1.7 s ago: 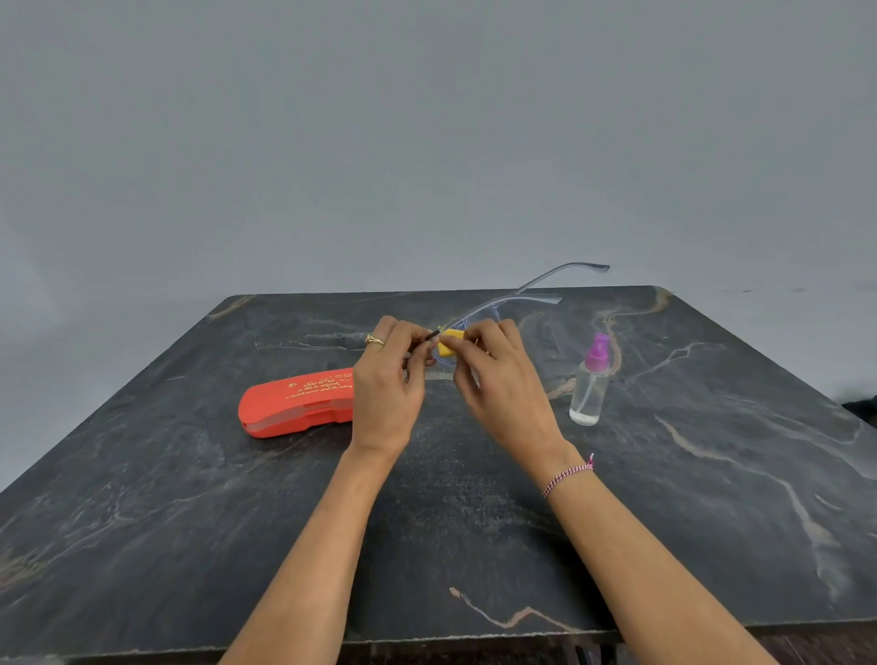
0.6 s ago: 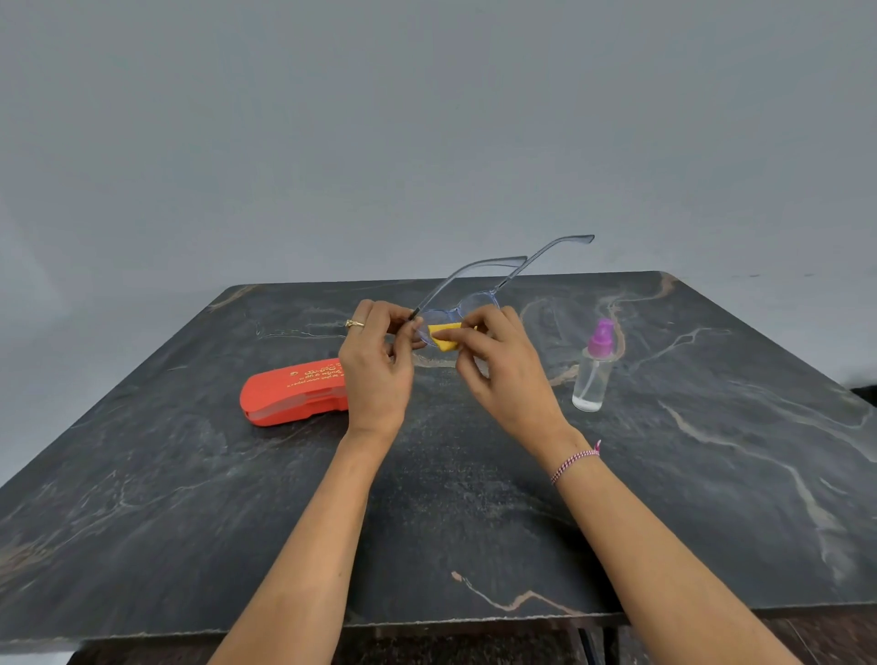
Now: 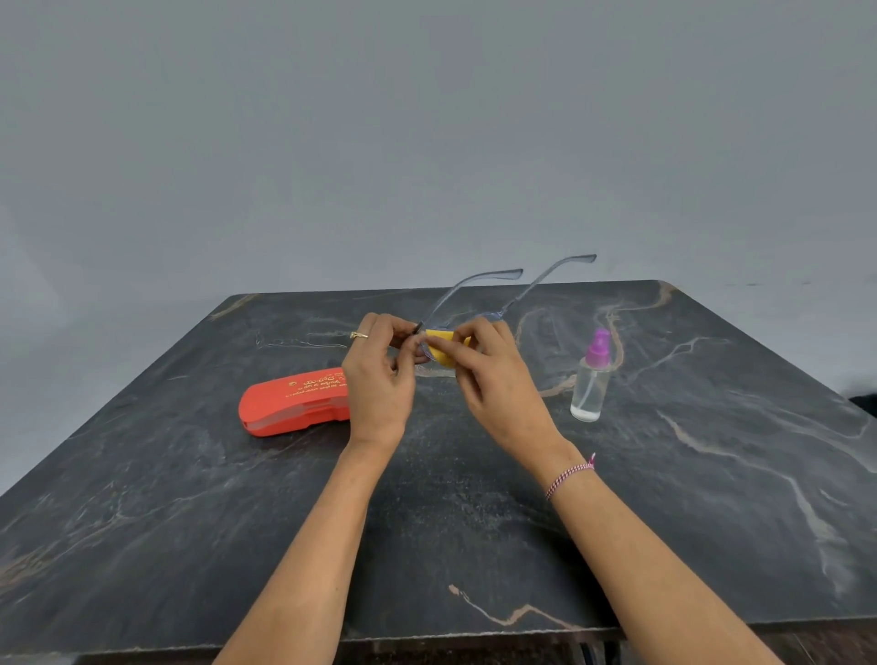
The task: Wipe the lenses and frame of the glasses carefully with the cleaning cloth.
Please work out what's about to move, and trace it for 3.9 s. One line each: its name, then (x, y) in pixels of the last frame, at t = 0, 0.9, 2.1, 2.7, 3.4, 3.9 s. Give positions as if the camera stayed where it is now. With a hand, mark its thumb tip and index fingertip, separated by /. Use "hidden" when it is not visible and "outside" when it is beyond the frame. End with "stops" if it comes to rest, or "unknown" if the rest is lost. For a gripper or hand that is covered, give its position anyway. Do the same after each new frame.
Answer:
blue translucent eyeglasses: (456, 326) (455, 336) (458, 339) (479, 354) (480, 360) (468, 349)
yellow cleaning cloth: (441, 344) (460, 342) (475, 341) (499, 334) (473, 336) (487, 327)
left hand: (411, 333)/(411, 334) (415, 330)/(417, 327) (410, 331)/(411, 333) (434, 342)/(434, 344) (436, 343)/(437, 344) (421, 336)/(423, 338)
right hand: (461, 358)/(435, 332) (469, 355)/(457, 333) (481, 332)/(466, 309) (502, 311)/(512, 339) (483, 334)/(496, 298) (489, 325)/(499, 320)

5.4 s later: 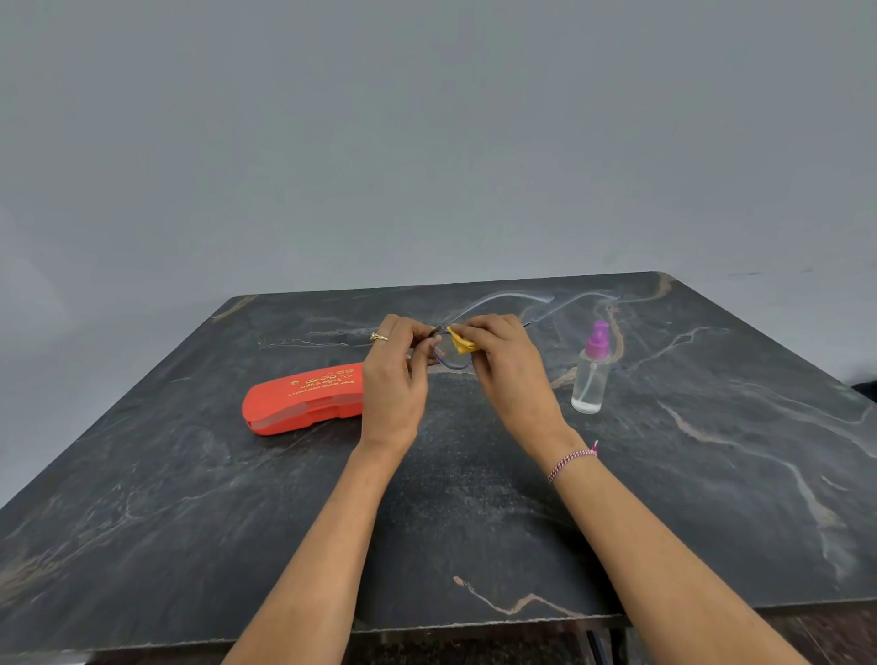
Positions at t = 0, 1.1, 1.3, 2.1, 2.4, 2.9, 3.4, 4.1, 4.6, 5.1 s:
blue translucent eyeglasses: (466, 339) (455, 334) (445, 331) (451, 338) (456, 338) (448, 335) (461, 332) stops
yellow cleaning cloth: (462, 341) (443, 338) (457, 335) (467, 350) (471, 349) (468, 338) (473, 328) stops
left hand: (426, 336)/(430, 337) (415, 329)/(418, 331) (401, 322)/(401, 325) (398, 319)/(408, 308) (461, 358)/(456, 325) (458, 353)/(442, 322) (467, 360)/(446, 319) stops
right hand: (475, 350)/(456, 322) (453, 348)/(440, 328) (468, 340)/(457, 320) (463, 358)/(458, 330) (462, 355)/(464, 328) (478, 350)/(468, 319) (491, 341)/(473, 317) stops

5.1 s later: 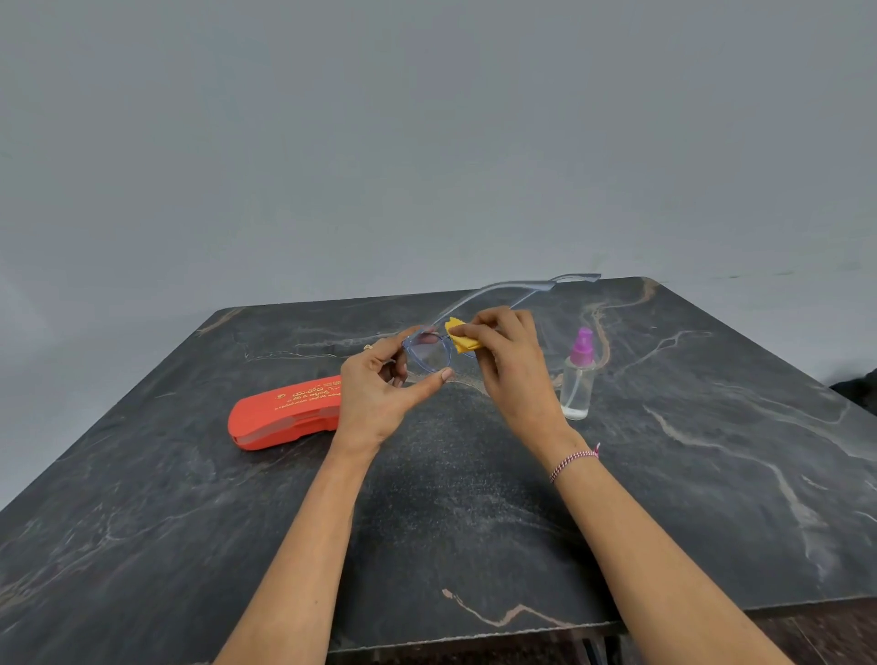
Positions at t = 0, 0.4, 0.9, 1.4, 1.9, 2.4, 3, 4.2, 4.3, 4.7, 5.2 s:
blue translucent eyeglasses: (448, 340) (423, 333) (419, 340) (405, 340) (402, 342) (403, 343) (415, 345) (410, 344) (409, 344) (402, 344) (381, 336)
yellow cleaning cloth: (462, 335) (450, 335) (446, 341) (429, 348) (430, 352) (429, 348) (434, 342) (432, 346) (431, 347) (427, 354) (423, 350)
left hand: (454, 368)/(438, 327) (419, 342)/(406, 325) (418, 347)/(418, 336) (401, 340)/(403, 342) (400, 336)/(401, 334) (402, 339)/(405, 337) (416, 346)/(419, 340) (411, 341)/(412, 337) (410, 340)/(412, 336) (401, 340)/(403, 334) (380, 331)/(381, 329)
right hand: (482, 346)/(461, 323) (456, 355)/(447, 322) (459, 356)/(450, 328) (441, 365)/(432, 338) (444, 362)/(426, 339) (447, 364)/(433, 342) (453, 365)/(435, 336) (450, 361)/(422, 335) (450, 362)/(422, 336) (444, 370)/(421, 350) (448, 370)/(424, 347)

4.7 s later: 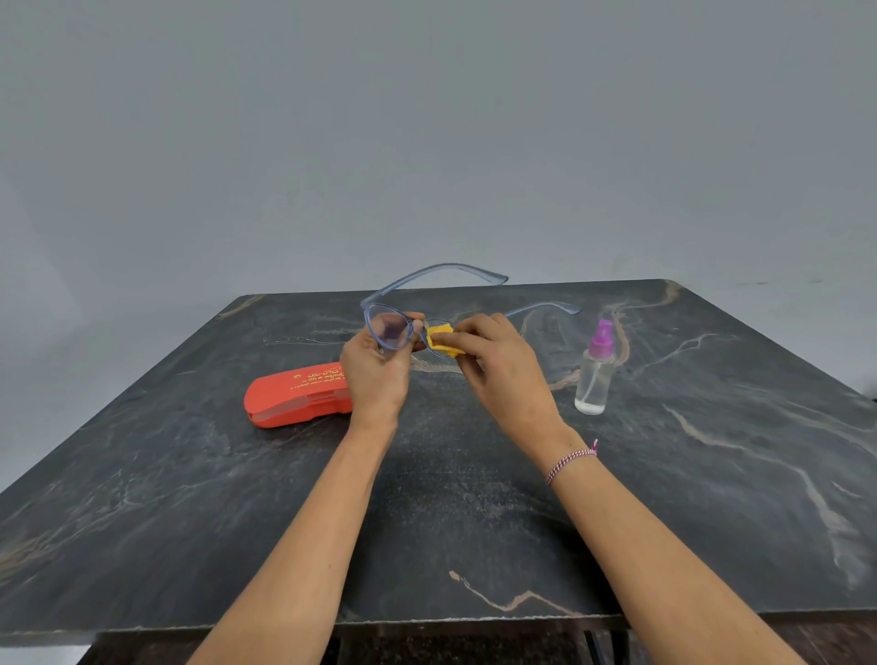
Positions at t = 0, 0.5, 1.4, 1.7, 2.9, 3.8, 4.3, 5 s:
blue translucent eyeglasses: (418, 328) (398, 319) (414, 324) (432, 336) (424, 333) (413, 327) (410, 326) (432, 327)
yellow cleaning cloth: (443, 339) (439, 335) (438, 336) (447, 330) (444, 338) (436, 340) (437, 342) (476, 325)
left hand: (418, 324)/(420, 317) (397, 315)/(398, 311) (413, 322)/(414, 315) (434, 335)/(436, 335) (421, 330)/(421, 328) (411, 324)/(411, 320) (408, 325)/(410, 324) (433, 332)/(438, 334)
right hand: (459, 356)/(438, 335) (464, 356)/(440, 332) (456, 356)/(443, 337) (462, 341)/(457, 325) (453, 354)/(447, 342) (448, 358)/(437, 348) (444, 361)/(435, 342) (485, 326)/(474, 315)

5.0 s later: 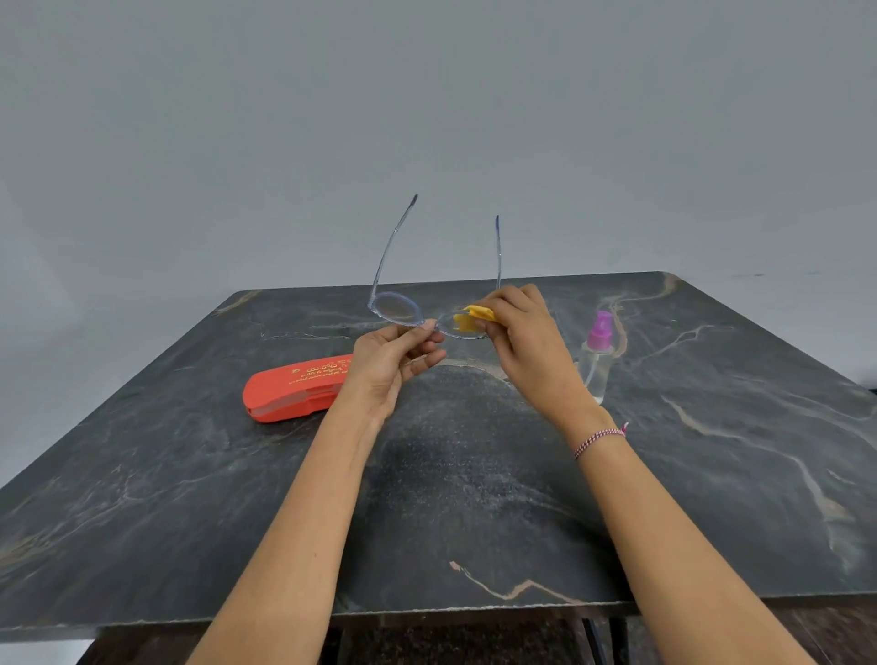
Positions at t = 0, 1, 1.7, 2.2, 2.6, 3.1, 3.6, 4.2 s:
blue translucent eyeglasses: (430, 321) (477, 323) (472, 309) (472, 321) (472, 328) (474, 324) (463, 311) (467, 317)
yellow cleaning cloth: (474, 318) (514, 285) (448, 318) (464, 306) (463, 303) (467, 305) (462, 309) (483, 298)
left hand: (431, 326)/(436, 327) (419, 323)/(426, 330) (421, 319)/(423, 328) (431, 321)/(430, 330) (434, 324)/(431, 335) (426, 323)/(428, 330) (412, 317)/(414, 323) (412, 315)/(414, 324)
right hand: (484, 319)/(472, 308) (522, 296)/(514, 267) (449, 333)/(448, 313) (470, 325)/(464, 298) (472, 322)/(462, 294) (475, 322)/(466, 295) (469, 328)/(460, 300) (494, 296)/(508, 251)

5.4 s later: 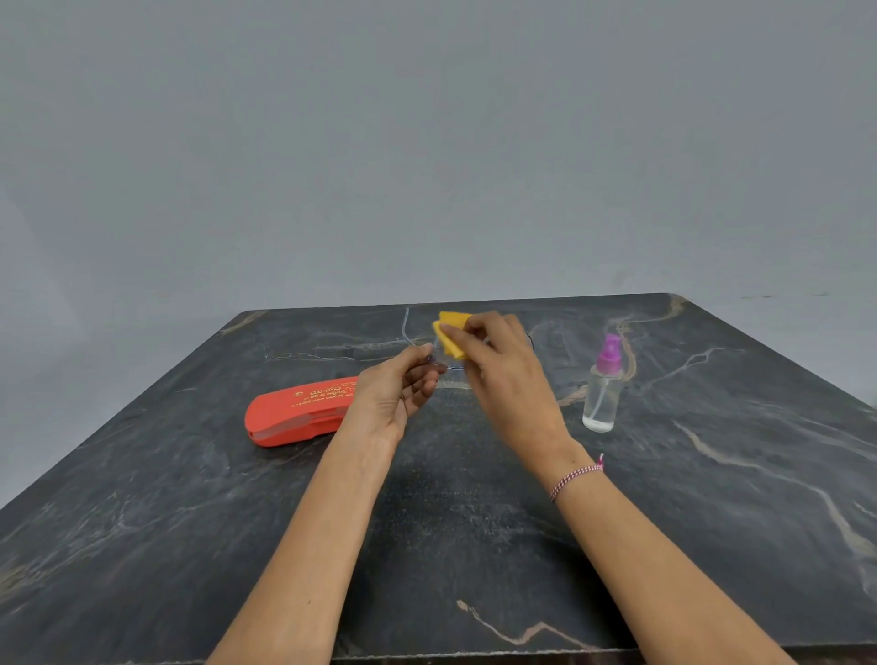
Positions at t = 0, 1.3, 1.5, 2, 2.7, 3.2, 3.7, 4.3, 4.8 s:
blue translucent eyeglasses: (473, 344) (464, 328) (473, 330) (469, 339) (462, 324) (460, 322) (467, 326) (460, 371) (445, 366)
yellow cleaning cloth: (452, 332) (469, 330) (444, 336) (460, 331) (448, 350) (506, 318) (486, 327) (512, 321) (483, 345)
left hand: (432, 344)/(433, 355) (411, 333)/(413, 346) (420, 337)/(422, 348) (424, 340)/(428, 350) (406, 330)/(408, 343) (406, 329)/(409, 342) (414, 334)/(419, 345) (400, 334)/(402, 345) (386, 334)/(388, 344)
right hand: (467, 360)/(450, 324) (480, 352)/(466, 320) (461, 363)/(441, 326) (474, 352)/(455, 319) (459, 369)/(443, 343) (510, 319)/(507, 303) (483, 336)/(483, 320) (515, 328)/(508, 297) (480, 350)/(469, 331)

